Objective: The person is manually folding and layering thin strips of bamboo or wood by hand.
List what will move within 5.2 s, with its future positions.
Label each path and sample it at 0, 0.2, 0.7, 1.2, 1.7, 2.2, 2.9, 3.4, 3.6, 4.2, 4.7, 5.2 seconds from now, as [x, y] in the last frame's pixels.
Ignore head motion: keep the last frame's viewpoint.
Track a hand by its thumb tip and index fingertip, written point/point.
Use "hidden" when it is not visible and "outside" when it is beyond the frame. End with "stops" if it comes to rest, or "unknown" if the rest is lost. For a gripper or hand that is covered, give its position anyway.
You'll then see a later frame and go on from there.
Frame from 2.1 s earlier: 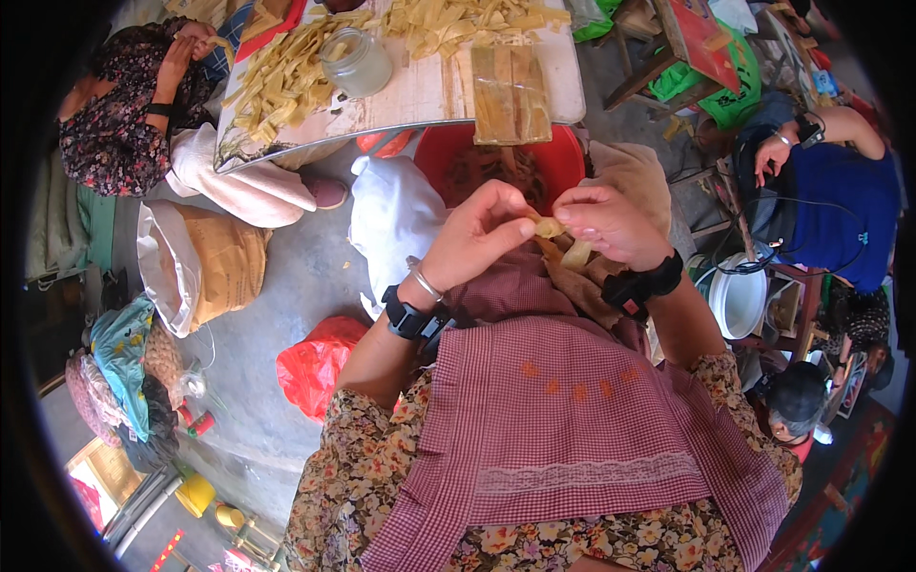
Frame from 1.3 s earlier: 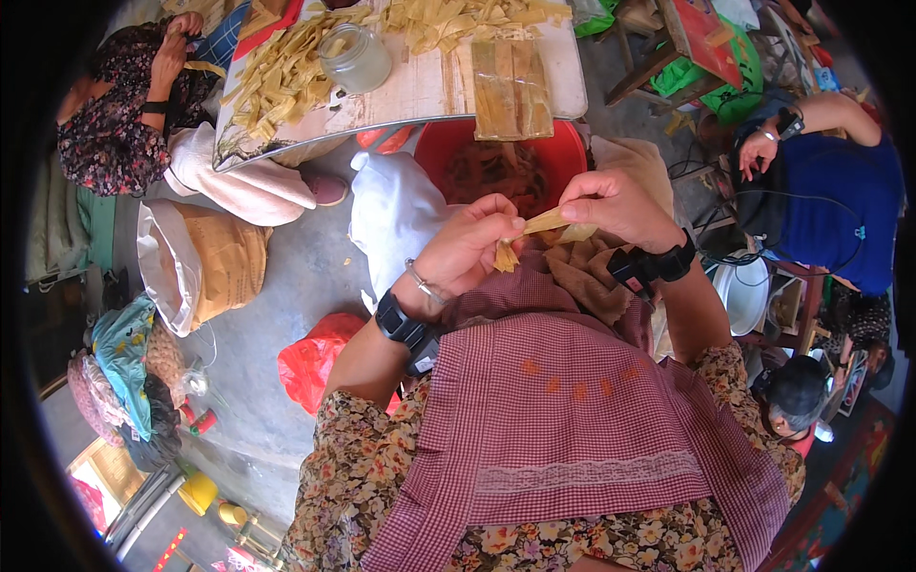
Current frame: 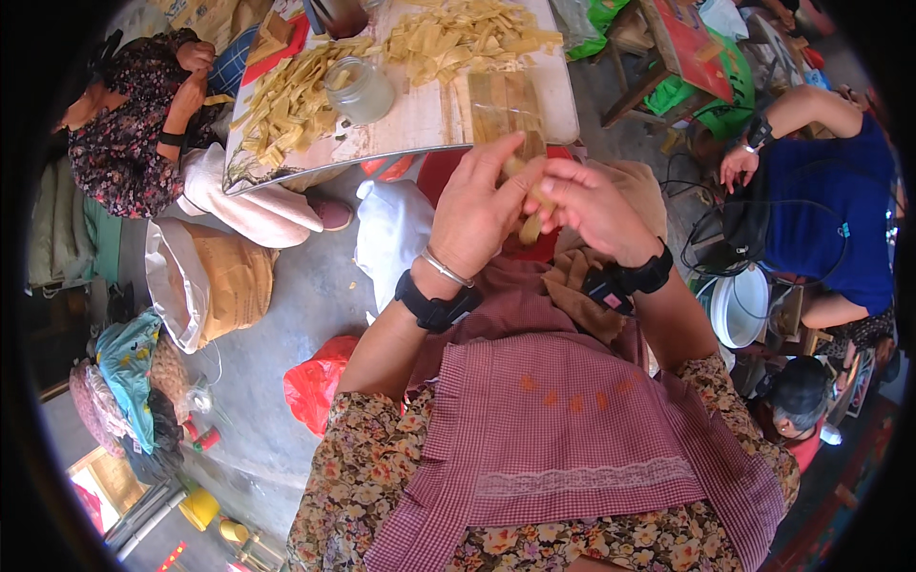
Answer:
thin yellow strip: [535, 194] [530, 206] [531, 218] [528, 244] [538, 243] [530, 232] [531, 239] [534, 236] [529, 233] hidden hidden hidden
thin yellow strip: hidden hidden hidden hidden hidden hidden hidden hidden hidden [545, 122] [508, 217] [516, 245]
left hand: [510, 188]/[526, 163] [472, 189]/[488, 172] [519, 238]/[527, 224] [528, 250]/[528, 236] [528, 243]/[517, 233] [512, 234]/[512, 252] [496, 220]/[511, 227] [519, 230]/[520, 235] [511, 227]/[507, 229] [481, 157]/[490, 138] [466, 206]/[479, 186] [511, 254]/[521, 255]
right hand: [548, 180]/[531, 180] [558, 227]/[542, 228] [537, 232]/[524, 226] [541, 238]/[529, 230] [551, 242]/[529, 236] [554, 240]/[544, 246] [570, 227]/[564, 232] [561, 228]/[558, 231] [566, 221]/[561, 224] [559, 136]/[556, 135] [543, 241]/[537, 257] [527, 254]/[519, 247]

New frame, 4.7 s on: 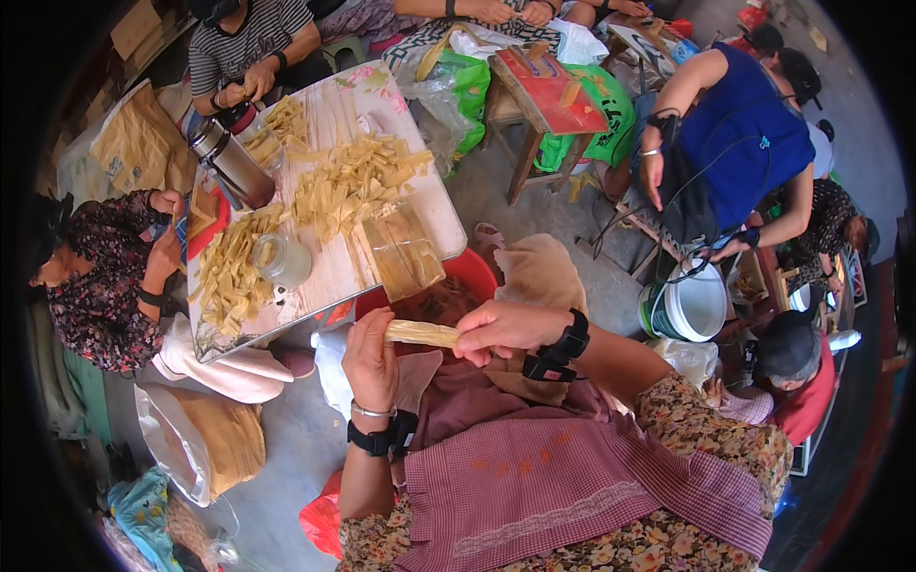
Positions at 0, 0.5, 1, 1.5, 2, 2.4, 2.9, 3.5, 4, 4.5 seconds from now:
thin yellow strip: [426, 335] [445, 354] [453, 326] [461, 340] [457, 334] [456, 336] [460, 344] [459, 350] [442, 309] hidden
left hand: [392, 336]/[395, 317] [444, 362]/[453, 360] [447, 353]/[446, 331] [457, 350]/[451, 339] [455, 346]/[447, 336] [439, 345]/[445, 351] [428, 348]/[439, 351] [448, 348]/[446, 353] [420, 328]/[413, 325] [386, 276]/[389, 262]
right hand: [460, 345]/[462, 359] [456, 358]/[448, 354] [455, 331]/[450, 337] [467, 346]/[457, 340] [465, 337]/[452, 342] [480, 328]/[475, 337] [486, 317]/[487, 321] [477, 332]/[480, 338] [470, 302]/[469, 302] [442, 244]/[440, 237]

